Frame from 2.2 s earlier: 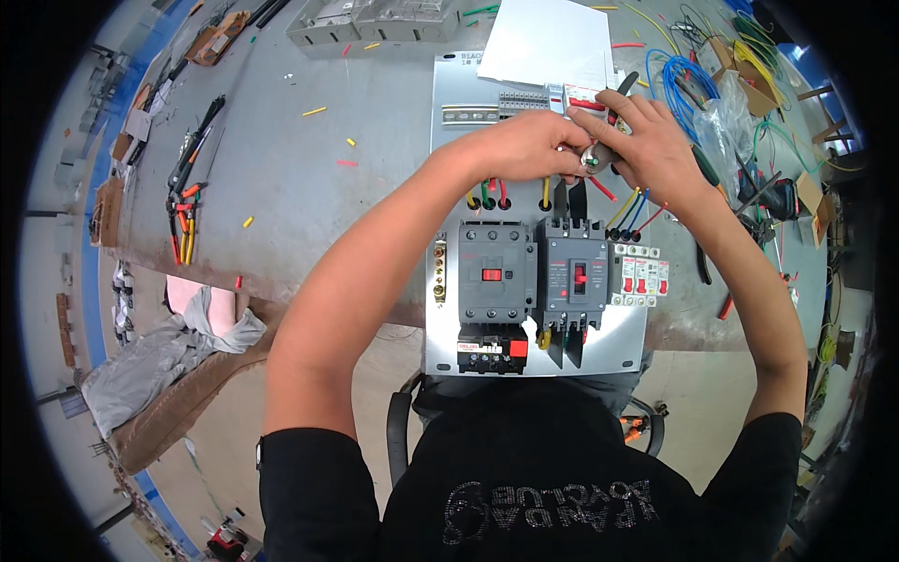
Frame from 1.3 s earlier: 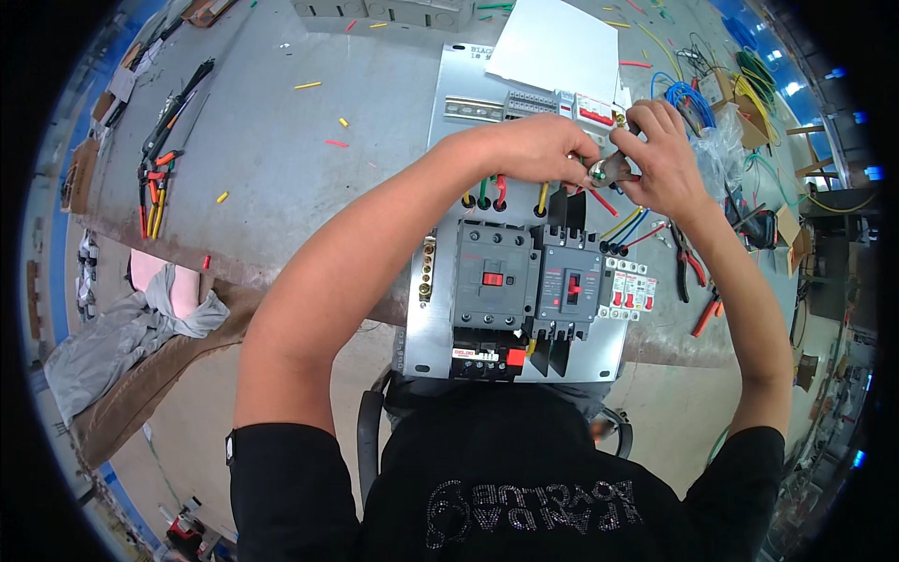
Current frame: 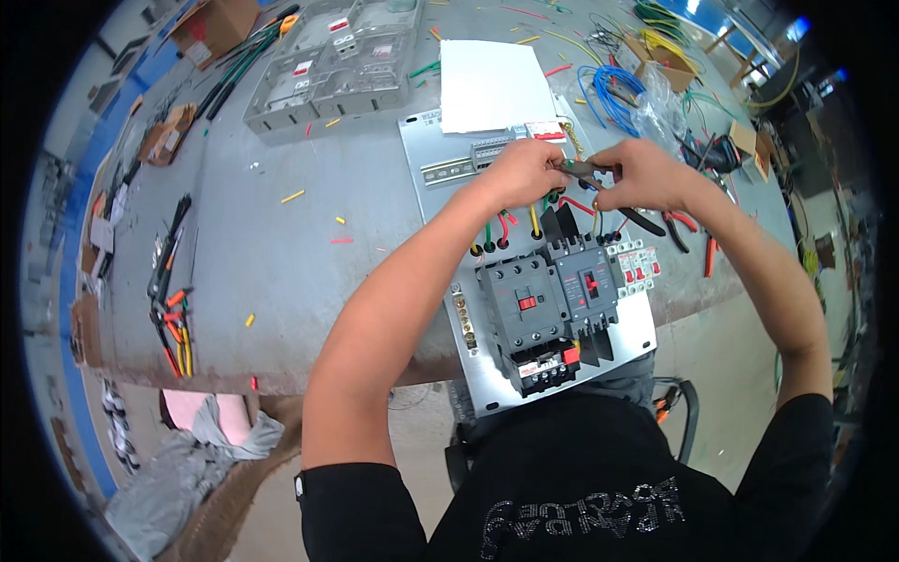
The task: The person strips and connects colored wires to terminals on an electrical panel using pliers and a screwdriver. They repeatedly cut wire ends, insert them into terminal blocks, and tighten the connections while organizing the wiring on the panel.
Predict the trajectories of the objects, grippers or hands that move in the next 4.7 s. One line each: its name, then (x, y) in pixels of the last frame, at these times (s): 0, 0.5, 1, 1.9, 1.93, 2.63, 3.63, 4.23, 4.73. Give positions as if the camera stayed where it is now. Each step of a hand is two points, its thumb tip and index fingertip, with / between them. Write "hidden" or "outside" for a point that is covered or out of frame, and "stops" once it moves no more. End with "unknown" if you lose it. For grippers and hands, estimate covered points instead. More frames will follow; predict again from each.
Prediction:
black-handled cable cutters: (607, 183) (580, 183) (582, 151) (576, 147) (577, 148) (644, 186) (569, 158) (592, 121) (574, 147)
thick green wire: (553, 194) (547, 199) (546, 196) (543, 203) (543, 204) (551, 212) (537, 209) stops
left hand: (567, 187)/(557, 178) (544, 173)/(540, 169) (555, 184)/(550, 178) (553, 189)/(537, 193) (551, 190)/(536, 194) (561, 192)/(555, 185) (541, 188)/(523, 195) (534, 188)/(522, 192) (541, 196)/(531, 193)
right hand: (601, 205)/(597, 177) (536, 197)/(583, 201) (604, 164)/(575, 152) (569, 153)/(567, 145) (573, 144)/(570, 136) (624, 174)/(616, 176) (579, 165)/(570, 153) (607, 161)/(571, 120) (586, 147)/(562, 124)

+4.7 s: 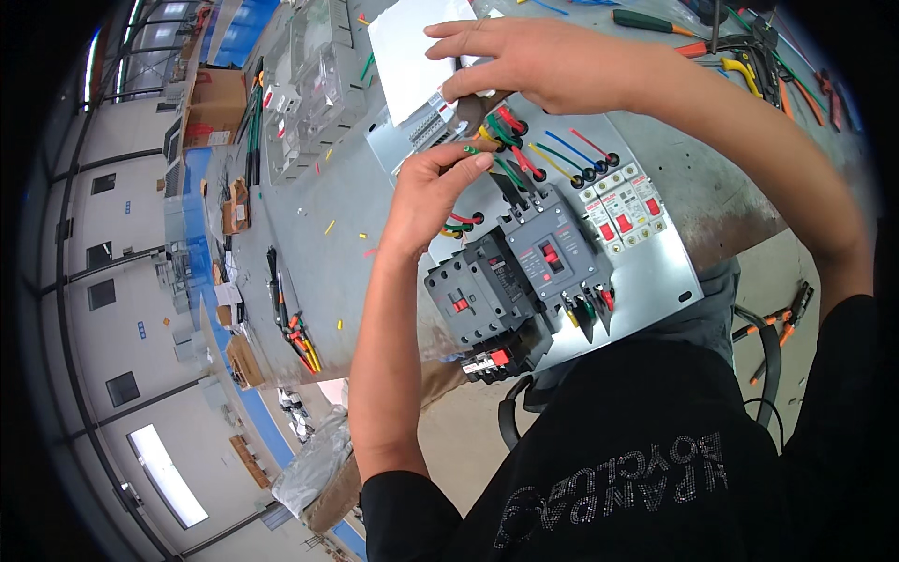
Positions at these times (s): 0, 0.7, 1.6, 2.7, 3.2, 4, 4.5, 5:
black-handled cable cutters: (485, 93) (473, 112) (468, 117) (477, 124) (505, 118) (684, 73) (563, 56) (508, 78)
left hand: (487, 159)/(490, 151) (486, 162)/(491, 151) (488, 163)/(496, 151) (483, 172)/(496, 163) (490, 165)/(500, 170) (531, 166)/(522, 135) (514, 121)/(504, 123) (517, 124)/(506, 130)
right hand: (508, 76)/(447, 83) (516, 95)/(450, 123) (523, 97)/(440, 128) (496, 118)/(446, 142) (529, 118)/(505, 117) (671, 79)/(635, 64) (560, 48)/(498, 40) (522, 76)/(464, 79)

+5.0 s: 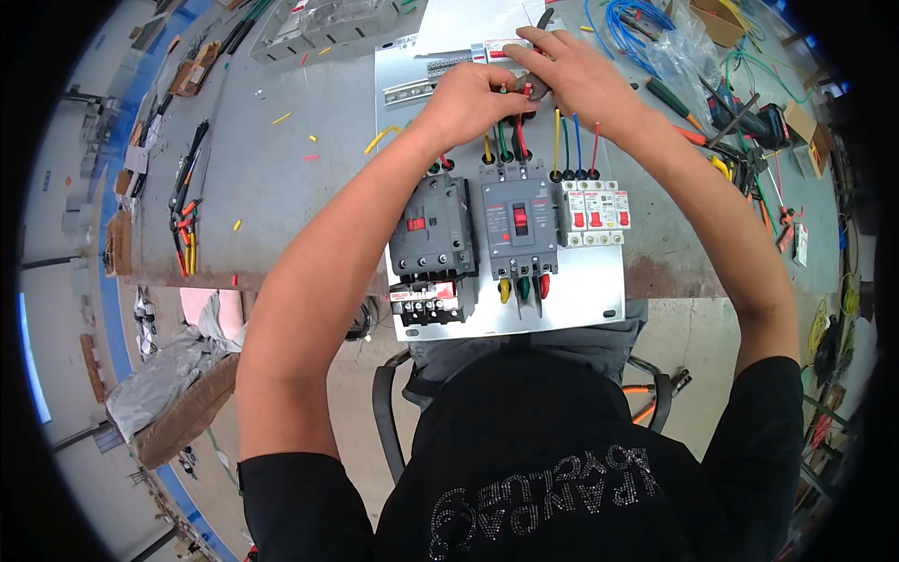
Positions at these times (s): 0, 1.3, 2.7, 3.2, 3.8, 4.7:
black-handled cable cutters: (546, 70) (567, 78) (576, 84) (548, 69) (573, 69) (669, 144)
thick yellow wire: (385, 133) (385, 133) (385, 133) (385, 133) (385, 133) (405, 130)
left hand: (533, 106)/(515, 107) (539, 108)/(522, 106) (546, 104)/(530, 104) (538, 115)/(525, 113) (538, 109)/(526, 108) (392, 149)/(399, 122)
right hand: (556, 76)/(513, 48) (567, 88)/(534, 58) (580, 92)/(559, 70) (554, 75)/(531, 60) (573, 86)/(559, 64) (654, 129)/(645, 124)

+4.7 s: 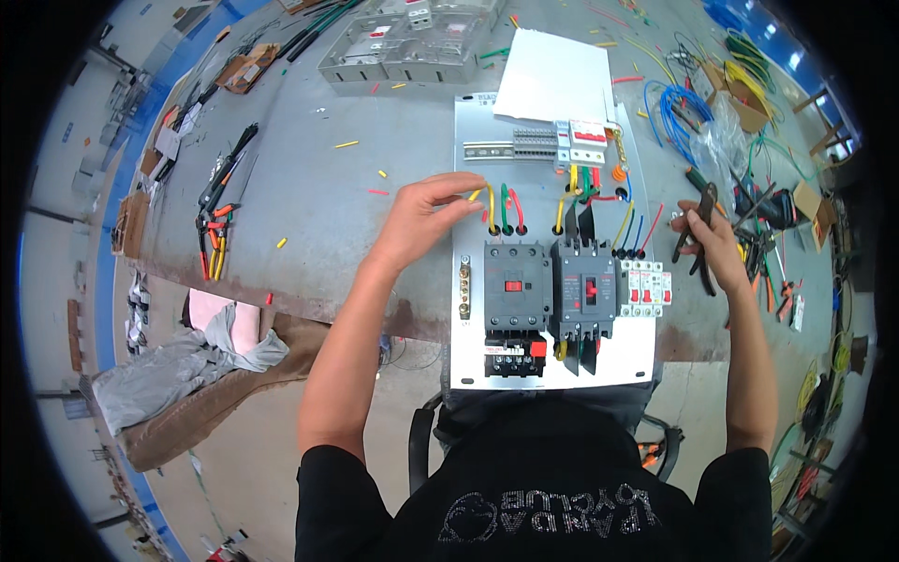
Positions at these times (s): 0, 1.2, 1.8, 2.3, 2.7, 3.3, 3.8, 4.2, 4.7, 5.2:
black-handled cable cutters: (700, 229) (513, 140) (518, 137) (517, 133) (513, 136) (515, 135) (519, 136) (519, 130) (534, 137) (543, 147)
thick yellow wire: (487, 190) (507, 202) (502, 203) (507, 200) (509, 199) (511, 198) (514, 198) (521, 197) (519, 197) (514, 193)
left hand: (473, 205)/(481, 180) (507, 186)/(514, 179) (506, 181)/(509, 177) (511, 175)/(515, 171) (515, 177)/(517, 168) (516, 178)/(517, 170) (517, 178)/(517, 169) (523, 174)/(522, 169) (520, 178)/(524, 164) (515, 174)/(522, 168)
right hand: (690, 216)/(680, 209) (541, 143)/(476, 135) (537, 139)/(481, 132) (537, 133)/(480, 131) (532, 133)/(473, 134) (531, 136)/(481, 134) (538, 136)/(479, 132) (542, 134)/(481, 130) (539, 144)/(507, 127) (548, 158)/(533, 139)

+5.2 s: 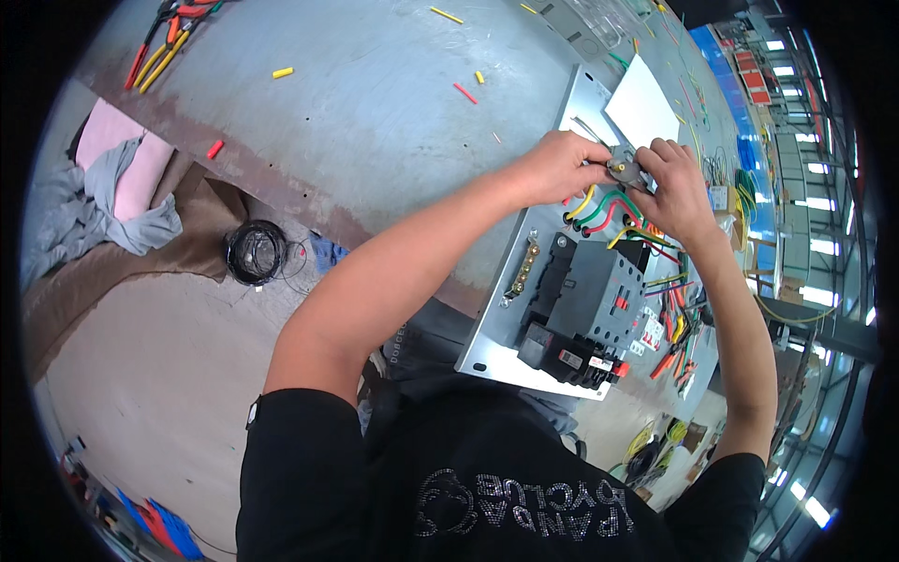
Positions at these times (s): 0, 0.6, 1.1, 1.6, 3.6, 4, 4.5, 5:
black-handled cable cutters: (643, 177) (644, 199) (643, 189) (628, 144) (736, 351) (599, 446) (728, 244) (619, 156)
left hand: (610, 180)/(610, 176) (607, 169)/(610, 175) (613, 170)/(611, 173) (613, 179)/(604, 181) (610, 172)/(611, 173) (593, 158)/(598, 165) (594, 155)/(598, 151) (599, 168)/(603, 161)
right hand: (638, 187)/(642, 166) (629, 214)/(638, 179) (643, 225)/(645, 171) (627, 133)/(622, 128) (731, 358)/(723, 344) (591, 462)/(558, 452) (723, 245)/(726, 207) (638, 161)/(614, 111)

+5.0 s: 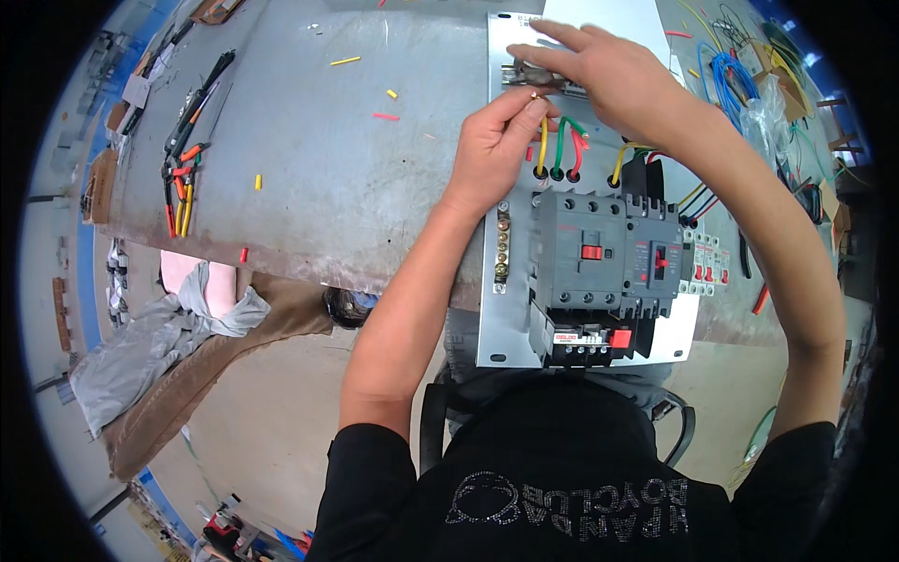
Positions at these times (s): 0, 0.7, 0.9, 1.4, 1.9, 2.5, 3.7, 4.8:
black-handled cable cutters: (562, 76) outside (664, 11) (592, 68) (589, 78) (597, 80) outside (668, 396)
thick yellow wire: (544, 129) (545, 144) (546, 146) (556, 115) (553, 118) (548, 121) (543, 134) (525, 122)
left hand: (540, 103)/(553, 91) (551, 106)/(563, 86) (554, 107)/(564, 89) (553, 110)/(562, 95) (553, 111)/(562, 109) (556, 107)/(562, 115) (545, 102)/(563, 96) (496, 108)/(511, 98)
right hand: (590, 68)/(517, 36) (638, 3)/outside (672, 21)/outside (637, 80)/(535, 49) (620, 74)/(528, 54) (620, 71)/(539, 45) (634, 5)/outside (655, 413)/(638, 380)

